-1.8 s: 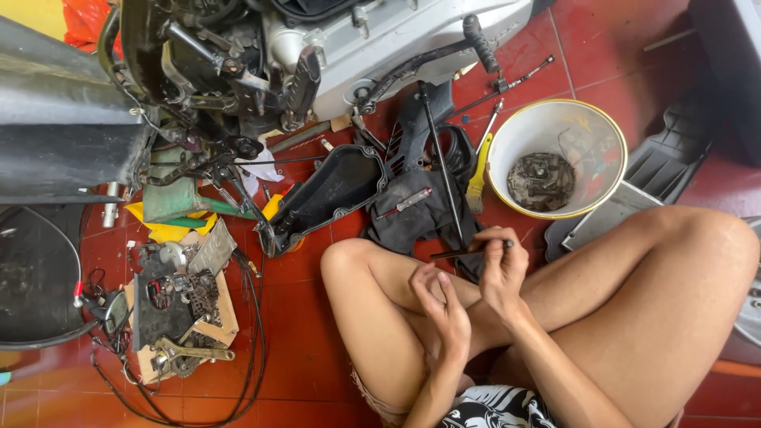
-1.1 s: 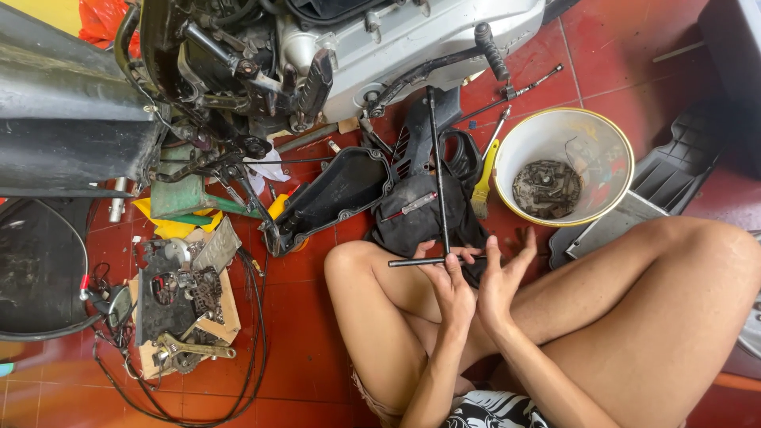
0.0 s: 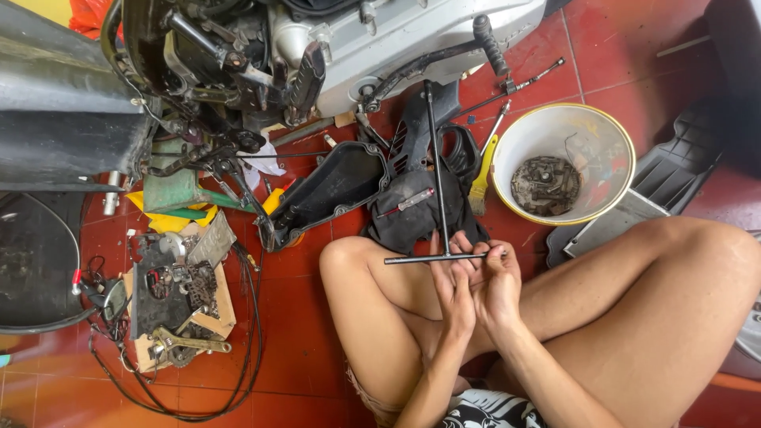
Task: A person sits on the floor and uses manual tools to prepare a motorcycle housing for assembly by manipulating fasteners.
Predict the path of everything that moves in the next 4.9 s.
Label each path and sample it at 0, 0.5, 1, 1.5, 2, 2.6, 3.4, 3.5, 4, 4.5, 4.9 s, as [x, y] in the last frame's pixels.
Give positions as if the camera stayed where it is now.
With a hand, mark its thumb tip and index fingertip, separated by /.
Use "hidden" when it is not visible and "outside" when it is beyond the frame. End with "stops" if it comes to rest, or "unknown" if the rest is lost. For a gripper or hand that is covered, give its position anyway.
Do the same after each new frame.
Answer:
left hand: [448, 266]/[422, 245] [465, 265]/[477, 233] [452, 280]/[445, 260] [444, 248]/[432, 235] [462, 257]/[443, 229] [464, 259]/[461, 235] [438, 264]/[409, 244] [426, 267]/[435, 241] [467, 266]/[464, 249] [475, 272]/[436, 253] [465, 271]/[450, 239]
right hand: [503, 244]/[495, 244] [489, 247]/[493, 224] [523, 242]/[515, 240] [481, 245]/[516, 227] [499, 247]/[497, 242] [481, 261]/[482, 246] [518, 246]/[516, 239] [509, 247]/[506, 239] [498, 260]/[506, 235] [511, 246]/[508, 234] [481, 251]/[467, 243]

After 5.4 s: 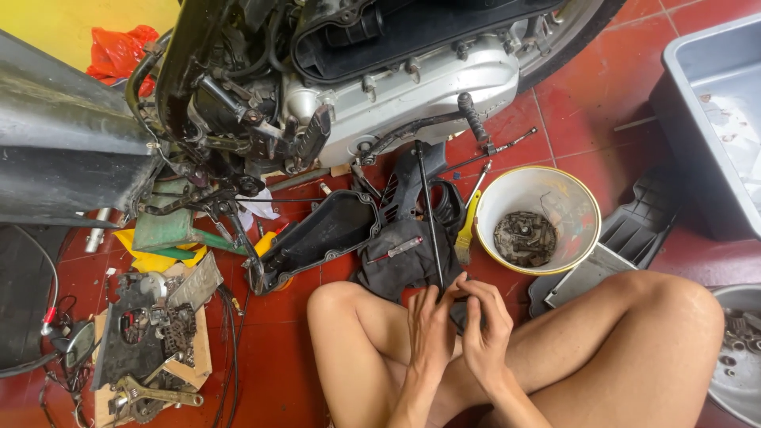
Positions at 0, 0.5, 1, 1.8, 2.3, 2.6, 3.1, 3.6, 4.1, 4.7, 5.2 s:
left hand: [446, 308]/[463, 273] [444, 316]/[397, 304] [446, 304]/[446, 278] [448, 305]/[419, 290] [441, 311]/[455, 265] [440, 302]/[435, 269] [441, 302]/[429, 274] [440, 304]/[464, 270] [446, 301]/[402, 281] [433, 301]/[446, 265] [438, 305]/[394, 289]
right hand: [473, 299]/[467, 280] [489, 292]/[479, 290] [479, 298]/[478, 278] [469, 294]/[466, 288] [475, 302]/[483, 275] [494, 288]/[482, 287] [470, 295]/[450, 298] [489, 285]/[478, 265] [481, 290]/[474, 287] [464, 299]/[475, 267] [488, 288]/[482, 286]

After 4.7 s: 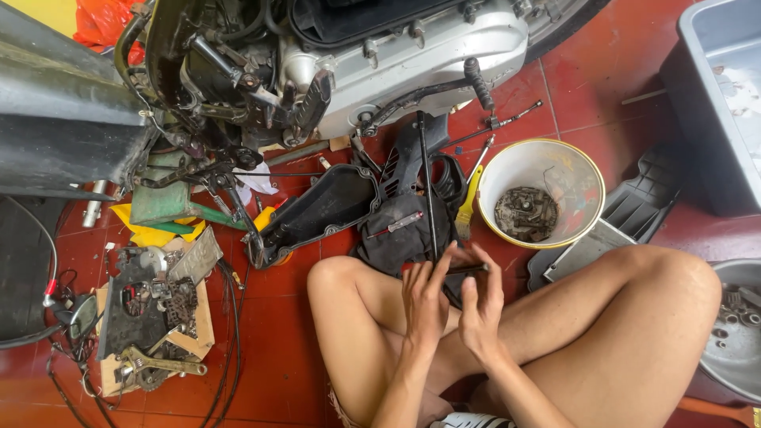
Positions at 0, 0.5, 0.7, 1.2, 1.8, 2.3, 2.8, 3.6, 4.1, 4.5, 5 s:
left hand: [437, 280]/[451, 243] [442, 284]/[396, 268] [445, 272]/[423, 247] [443, 273]/[466, 242] [454, 267]/[387, 249] [476, 268]/[461, 257] [440, 289]/[394, 273] [452, 276]/[464, 245] [439, 282]/[406, 260] [448, 275]/[417, 248] [444, 265]/[461, 233]
right hand: [469, 278]/[481, 245] [493, 266]/[487, 264] [477, 270]/[471, 270] [490, 270]/[487, 240] [467, 263]/[460, 257] [494, 266]/[503, 241] [487, 264]/[475, 264] [494, 283]/[499, 259] [499, 262]/[499, 258] [486, 267]/[479, 267] [488, 269]/[479, 245]

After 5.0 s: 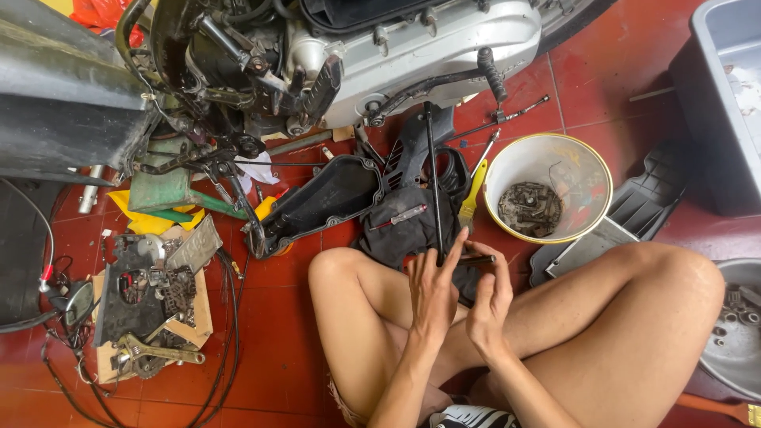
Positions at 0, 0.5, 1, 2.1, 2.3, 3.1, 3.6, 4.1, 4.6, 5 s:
left hand: [446, 262]/[463, 230] [444, 294]/[420, 279] [454, 260]/[446, 243] [443, 266]/[382, 262] [429, 265]/[421, 252] [476, 258]/[477, 235] [456, 267]/[447, 243] [428, 266]/[425, 254] [441, 257]/[449, 259] [448, 261]/[464, 250]
right hand: [490, 267]/[481, 243] [505, 260]/[497, 257] [478, 267]/[475, 261] [519, 257]/[506, 254] [500, 263]/[491, 258] [458, 272]/[463, 238] [474, 258]/[478, 256] [464, 263]/[469, 257] [464, 272]/[483, 233] [444, 272]/[444, 248]

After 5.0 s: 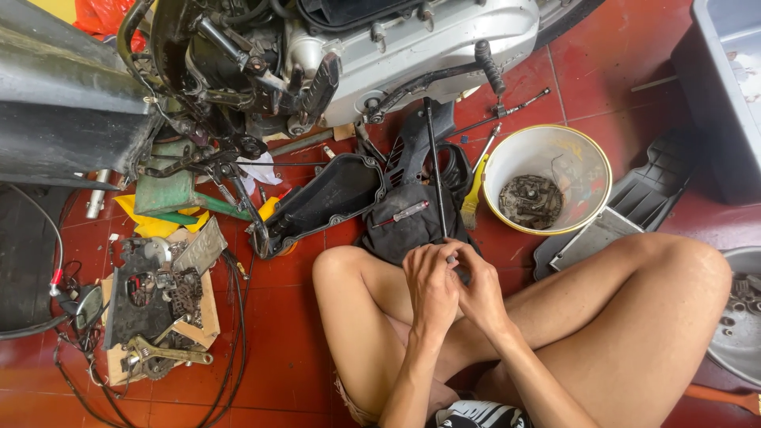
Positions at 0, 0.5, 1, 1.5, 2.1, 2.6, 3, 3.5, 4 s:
left hand: [448, 256]/[465, 244] [435, 267]/[423, 246] [416, 264]/[397, 250] [407, 259]/[417, 253] [419, 255]/[429, 257] [425, 253]/[442, 266] [418, 241]/[435, 278] [482, 241]/[483, 258] [452, 268]/[464, 249]
right hand: [445, 267]/[444, 243] [482, 249]/[472, 241] [466, 255]/[477, 238] [482, 252]/[479, 244] [445, 270]/[446, 247] [440, 257]/[451, 264] [440, 246]/[452, 270] [442, 244]/[451, 269] [439, 241]/[448, 262]

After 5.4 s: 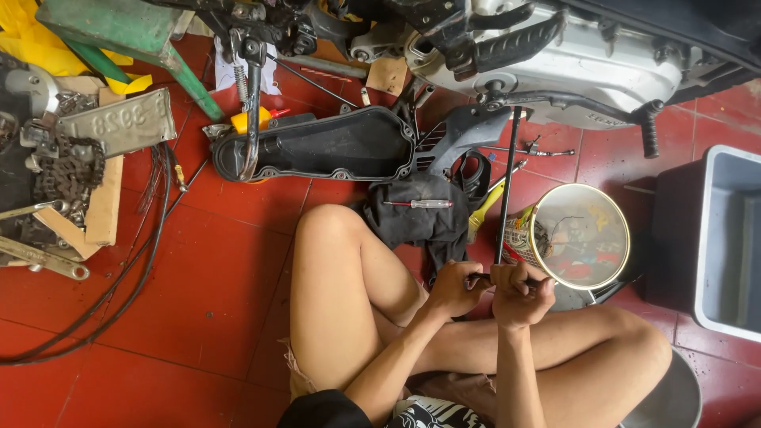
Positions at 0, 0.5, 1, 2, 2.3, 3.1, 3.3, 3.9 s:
black T-handle socket wrench: [507, 190] [507, 192] [509, 193] [519, 201] [534, 223] [482, 235] [483, 229] [508, 228]
white bucket with yellow rim: [571, 237] [571, 237] [571, 237] [571, 237] [571, 237] [571, 237] [615, 226] [673, 239]
left hand: [495, 283]/[472, 289] [490, 287]/[466, 289] [489, 285]/[466, 287] [501, 296]/[478, 301] [491, 305]/[499, 309] [491, 282]/[490, 291] [488, 284]/[487, 292] [506, 281]/[503, 291]
right hand: [556, 284]/[526, 296] [569, 292]/[533, 299] [574, 295]/[537, 300] [568, 294]/[537, 307] [562, 329]/[538, 342] [527, 251]/[529, 229] [547, 242]/[563, 214] [582, 231]/[585, 220]

